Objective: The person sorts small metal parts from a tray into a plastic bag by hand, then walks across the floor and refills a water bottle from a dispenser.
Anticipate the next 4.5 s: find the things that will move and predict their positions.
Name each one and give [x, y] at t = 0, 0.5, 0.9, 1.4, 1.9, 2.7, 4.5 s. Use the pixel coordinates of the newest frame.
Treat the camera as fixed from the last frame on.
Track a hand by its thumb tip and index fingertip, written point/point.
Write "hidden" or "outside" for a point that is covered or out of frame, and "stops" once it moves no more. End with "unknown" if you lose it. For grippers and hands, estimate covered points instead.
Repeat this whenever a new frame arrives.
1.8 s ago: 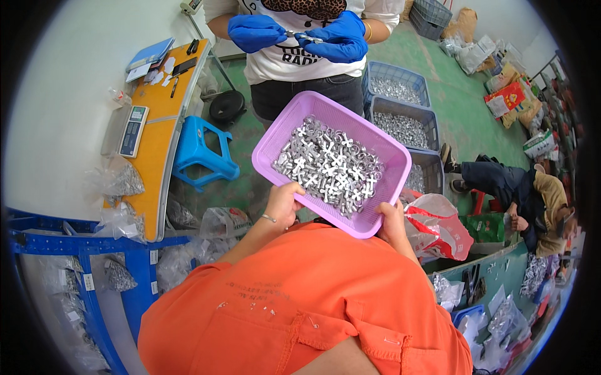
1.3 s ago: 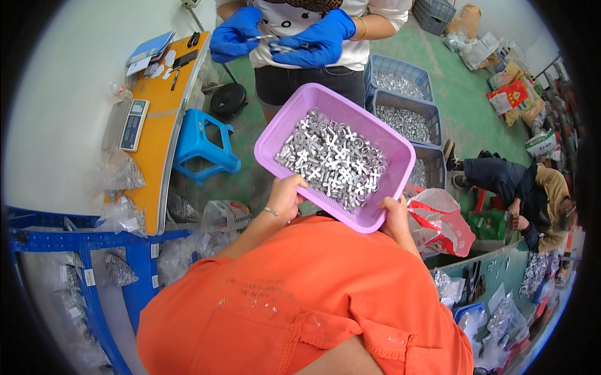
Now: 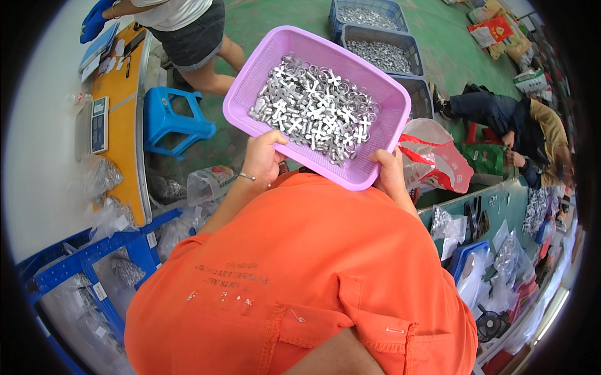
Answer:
purple plastic basket of metal parts: [316, 107] [313, 107] [315, 108] [315, 107] [315, 108] [314, 108] [332, 117]
left hand: [281, 137]/[284, 128] [281, 139]/[282, 131] [281, 139]/[282, 133] [279, 137]/[282, 130] [280, 140]/[282, 130] [280, 139]/[282, 133] [270, 115]/[280, 108]
right hand: [374, 155]/[372, 136] [375, 151]/[370, 134] [375, 152]/[371, 135] [373, 153]/[370, 134] [373, 153]/[370, 134] [374, 153]/[369, 133] [347, 188]/[361, 172]

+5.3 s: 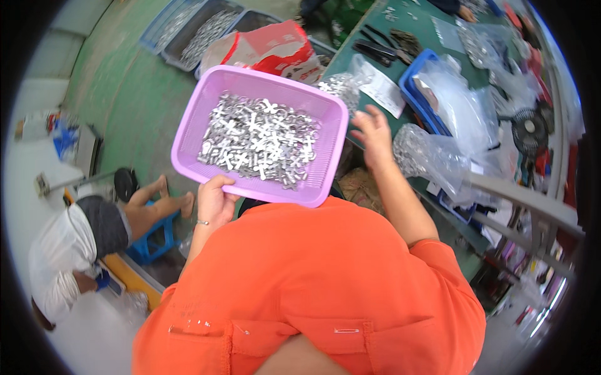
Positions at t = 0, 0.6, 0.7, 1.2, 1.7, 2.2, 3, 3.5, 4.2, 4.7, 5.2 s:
purple plastic basket of metal parts: [260, 136] [256, 129] [256, 129] [256, 130] [247, 135] [253, 146] [248, 143] stops
small clear plastic bag of metal parts: [344, 89] [368, 88] [375, 95] [339, 91] stops
left hand: [229, 178]/[229, 166] [238, 180]/[236, 169] [239, 180]/[236, 168] [242, 180]/[236, 165] [238, 180]/[236, 169] [237, 172]/[239, 165] stops
right hand: [359, 114]/[367, 108] [387, 86]/[380, 86] [393, 91]/[387, 91] [306, 135]/[295, 124] [308, 137]/[301, 130] [296, 157]/[297, 154] [303, 151]/[299, 148] [293, 153]/[292, 146] [294, 136]/[293, 141] [271, 173]/[267, 161] [282, 148]/[277, 149]

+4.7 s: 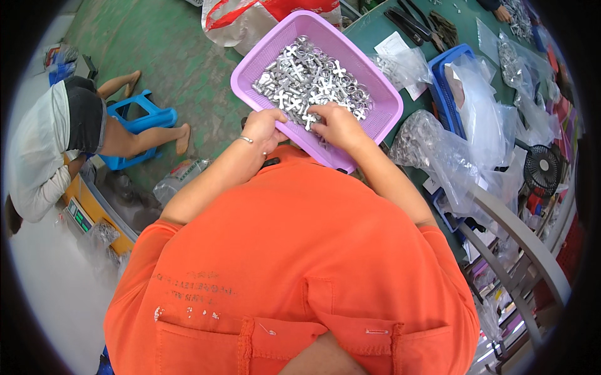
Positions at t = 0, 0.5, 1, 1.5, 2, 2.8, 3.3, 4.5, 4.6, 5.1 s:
purple plastic basket of metal parts: [316, 91] [317, 90] [319, 89] [320, 90] [317, 88] [316, 90] [313, 90] outside stops
handful of small cross-shaped metal parts: [341, 108] [336, 111] [334, 102] [354, 110] [339, 112] [333, 84] [350, 106] [397, 52] [353, 62] [304, 62]
left hand: [282, 116]/[284, 111] [285, 116]/[286, 109] [287, 117]/[291, 111] [288, 118]/[290, 113] [287, 120]/[289, 113] [288, 120]/[290, 115] [289, 120]/[291, 114] [317, 55]/[339, 53] [324, 47]/[349, 47] [291, 38]/[318, 31]
right hand: [317, 124]/[315, 111] [334, 102]/[328, 102] [330, 109]/[330, 97] [348, 106]/[347, 101] [335, 115]/[342, 111] [325, 86]/[333, 81] [342, 90]/[338, 85] [416, 33]/[404, 28] [371, 39]/[360, 34] [411, 64]/[439, 54]

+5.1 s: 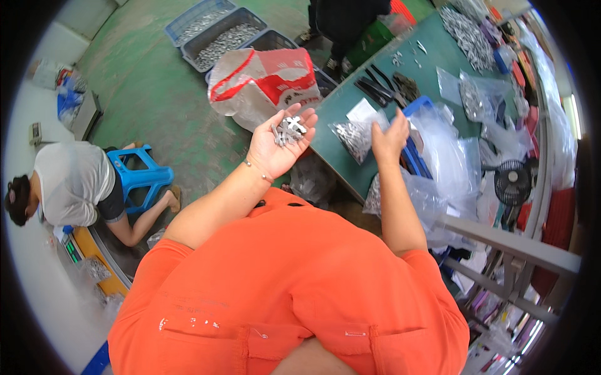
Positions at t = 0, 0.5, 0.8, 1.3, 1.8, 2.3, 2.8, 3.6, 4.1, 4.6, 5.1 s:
small clear plastic bag of metal parts: [359, 136] [353, 141] [336, 157] [325, 154] [292, 177] [227, 195] [165, 221] [140, 241] [136, 251] [132, 256] [116, 236]
handful of small cross-shaped metal parts: [289, 130] [257, 113] [242, 110] [213, 126] [199, 131] [149, 154] [113, 176] [104, 193] [96, 208] [100, 220] [147, 236]
left hand: [280, 111]/[299, 106] [230, 98]/[259, 82] [207, 97]/[243, 78] [168, 121]/[209, 90] [168, 124]/[192, 94] [123, 151]/[137, 125] [94, 178]/[102, 152] [90, 195]/[93, 175] [81, 215]/[84, 189] [89, 213]/[91, 211] [140, 220]/[149, 225]
right hand: [374, 124]/[396, 111] [373, 132]/[375, 136] [372, 129]/[372, 133] [353, 128]/[353, 130] [321, 147]/[322, 147] [261, 167]/[265, 165] [201, 191]/[203, 188] [172, 211]/[174, 206] [164, 222]/[165, 217] [157, 226]/[157, 222] [142, 240]/[138, 240]

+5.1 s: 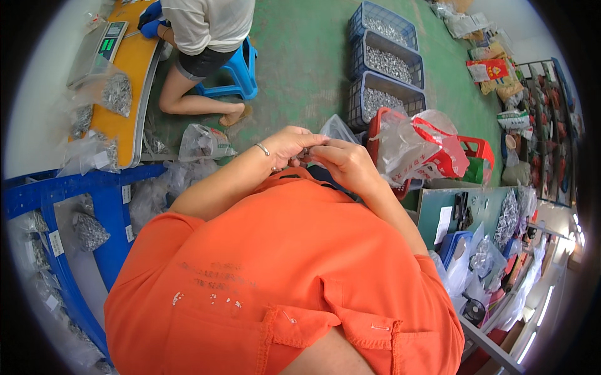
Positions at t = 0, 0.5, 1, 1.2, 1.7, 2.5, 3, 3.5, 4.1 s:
small clear plastic bag of metal parts: [336, 134] [334, 150] [333, 146] [339, 146] [343, 143] [360, 143] [355, 145] [342, 146] [364, 172]
handful of small cross-shaped metal parts: [303, 152] [304, 148] [296, 138] [303, 138] [301, 145] [293, 122] [271, 111] [245, 109] [252, 46]
left hand: [324, 137]/[318, 147] [318, 150]/[317, 150] [310, 144]/[307, 144] [316, 146]/[314, 144] [315, 124]/[320, 134] [288, 100]/[304, 100] [267, 100]/[270, 94] [231, 85]/[240, 85] [231, 35]/[253, 21]
right hand: [321, 158]/[317, 154] [356, 144]/[358, 141] [355, 139]/[358, 144] [365, 140]/[367, 145] [372, 140]/[373, 145] [385, 145]/[388, 150] [381, 142]/[383, 146] [370, 143]/[373, 147] [386, 175]/[388, 180]

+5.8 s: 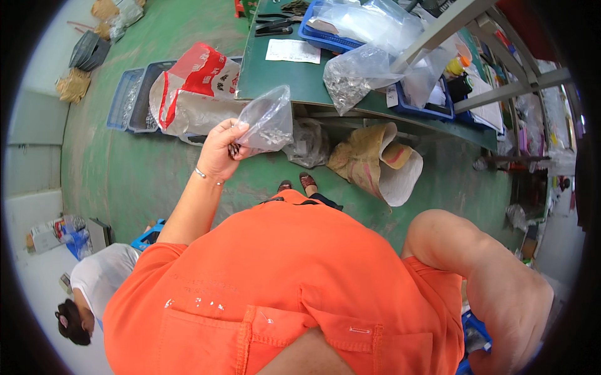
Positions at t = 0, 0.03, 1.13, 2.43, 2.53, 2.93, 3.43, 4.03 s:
small clear plastic bag of metal parts: [267, 122] [266, 121] [298, 78] [308, 78] [314, 65] [312, 70] [421, 176] [485, 253]
handful of small cross-shaped metal parts: [234, 149] [232, 148] [275, 85] [294, 74] [299, 66] [293, 76] [393, 155] [480, 241]
left hand: [242, 124]/[240, 129] [241, 124]/[240, 128] [282, 61]/[281, 70] [303, 60]/[301, 66] [309, 52]/[307, 57] [305, 62]/[303, 68] [410, 152]/[400, 157] [487, 241]/[483, 241]
right hand: [510, 356]/[503, 359] [503, 364]/[498, 363] [478, 226]/[470, 236] [446, 189]/[438, 199] [444, 193]/[436, 202] [439, 204]/[430, 212] [399, 202]/[429, 188] [442, 270]/[441, 268]

